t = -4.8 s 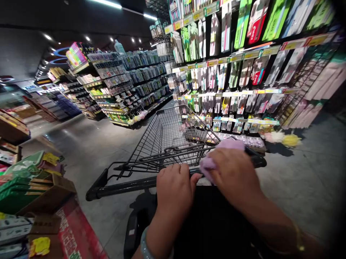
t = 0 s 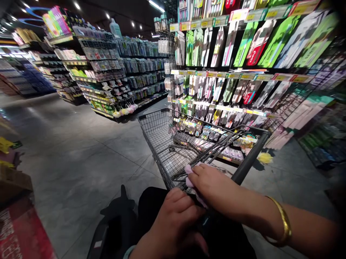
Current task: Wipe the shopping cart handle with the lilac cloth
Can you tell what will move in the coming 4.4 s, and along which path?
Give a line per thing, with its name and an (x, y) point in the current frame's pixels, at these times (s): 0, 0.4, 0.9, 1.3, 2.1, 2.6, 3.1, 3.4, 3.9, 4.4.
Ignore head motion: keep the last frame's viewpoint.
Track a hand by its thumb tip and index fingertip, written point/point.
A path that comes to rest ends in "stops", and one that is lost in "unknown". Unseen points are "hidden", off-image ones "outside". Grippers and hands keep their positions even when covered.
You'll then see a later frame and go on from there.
lilac cloth: (190, 180) (202, 174) (196, 170) (217, 183) (235, 184) (244, 181) (252, 177) (268, 159) (241, 154) (253, 151)
black wire shopping cart: (188, 150) (188, 150) (187, 151) (190, 147) (191, 147) (185, 148) (184, 148) (182, 146) (182, 148) (182, 153)
left hand: outside/(207, 215) outside/(206, 213) (215, 258)/(205, 213) (193, 227)/(191, 188) (198, 198)/(185, 192) (216, 192)/(203, 192) (219, 183)/(220, 170) (192, 157)/(185, 162) (197, 155)/(188, 165) (206, 156)/(197, 168)
right hand: (193, 184)/(189, 182) (206, 174)/(200, 175) (201, 178)/(193, 176) (230, 204)/(219, 197) (239, 200)/(237, 194) unknown

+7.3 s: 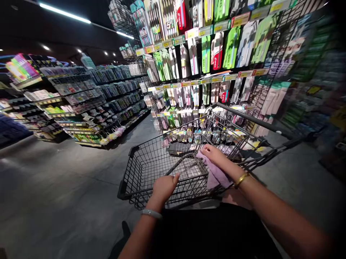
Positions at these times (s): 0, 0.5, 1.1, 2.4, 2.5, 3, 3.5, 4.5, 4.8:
lilac cloth: (214, 173) (217, 178) (193, 188) (202, 174) (205, 174) (194, 178) (183, 182) (178, 185) (176, 183)
left hand: (179, 173)/(172, 186) (175, 173)/(169, 187) (176, 174)/(170, 188) (201, 181)/(199, 162) (202, 180)/(204, 168) (191, 182)/(191, 172) (179, 186)/(180, 174) (173, 187)/(175, 176) (172, 190)/(174, 178)
right hand: (200, 150)/(202, 153) (204, 165)/(211, 171) (188, 171)/(193, 176) (207, 153)/(206, 159) (214, 150)/(215, 154) (211, 156)/(215, 160) (210, 159)/(213, 162) (208, 160)/(212, 164) (207, 161)/(212, 164)

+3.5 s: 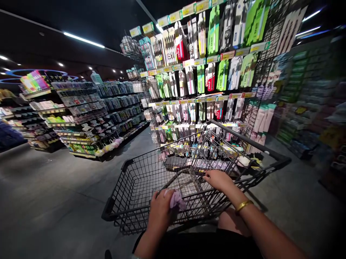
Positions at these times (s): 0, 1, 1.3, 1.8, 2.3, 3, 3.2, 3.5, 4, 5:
lilac cloth: (177, 201) (172, 204) (169, 202) (169, 205) (146, 207) (141, 202) (152, 203) (136, 200) (139, 202) (146, 210)
black wire shopping cart: (183, 180) (186, 177) (189, 177) stops
left hand: (173, 205)/(174, 192) (166, 207)/(169, 194) (165, 209)/(168, 196) (167, 207)/(164, 196) (141, 212)/(143, 201) (136, 206)/(138, 198) (159, 206)/(155, 198) (138, 192)/(137, 198) (140, 200)/(136, 195) (145, 221)/(144, 213)

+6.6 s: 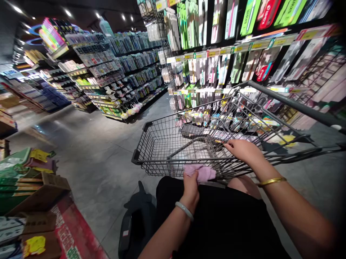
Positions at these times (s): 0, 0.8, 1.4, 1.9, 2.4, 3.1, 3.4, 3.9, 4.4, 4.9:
lilac cloth: (201, 173) (200, 178) (211, 159) (213, 161) (217, 169) (236, 162) (211, 167) (208, 166) (217, 167) (229, 166)
black wire shopping cart: (209, 142) (208, 143) (207, 144) (207, 142) (207, 142) (208, 143) (207, 143) (207, 144) (214, 146) (220, 146)
left hand: (197, 171)/(194, 167) (200, 179)/(203, 178) (171, 149)/(170, 159) (176, 150)/(172, 161) (176, 151)/(172, 162) (176, 150)/(172, 161) (176, 150)/(172, 161) (176, 151)/(172, 162) (184, 149)/(179, 159) (194, 146)/(188, 155)
right hand: (224, 145)/(229, 149) (200, 190)/(195, 174) (217, 167)/(211, 158) (218, 171)/(209, 168) (222, 175)/(215, 172) (242, 160)/(243, 152) (208, 160)/(214, 155) (206, 164)/(210, 158) (214, 165)/(218, 158) (226, 164)/(231, 157)

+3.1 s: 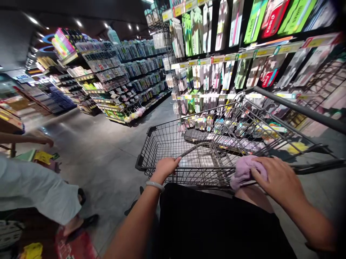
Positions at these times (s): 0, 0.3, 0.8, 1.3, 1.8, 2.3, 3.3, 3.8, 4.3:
lilac cloth: (246, 171) (219, 175) (216, 174) (225, 176) (238, 174) (254, 174) (231, 171) (194, 160) (196, 158)
black wire shopping cart: (214, 150) (214, 150) (213, 151) (221, 152) (227, 153) (238, 152) (243, 151) (235, 147) (228, 144)
left hand: (181, 156)/(177, 168) (181, 157)/(177, 168) (181, 157)/(177, 169) (190, 155)/(184, 166) (200, 152)/(194, 162) (212, 148)/(203, 156) (199, 144)/(193, 148) (190, 145)/(185, 152) (187, 145)/(188, 144)
right hand: (253, 169)/(253, 160) (215, 168)/(221, 163) (213, 172)/(217, 166) (222, 173)/(226, 166) (235, 173)/(240, 166) (251, 171)/(253, 162) (234, 156)/(237, 158) (191, 152)/(191, 150) (188, 157)/(190, 160)

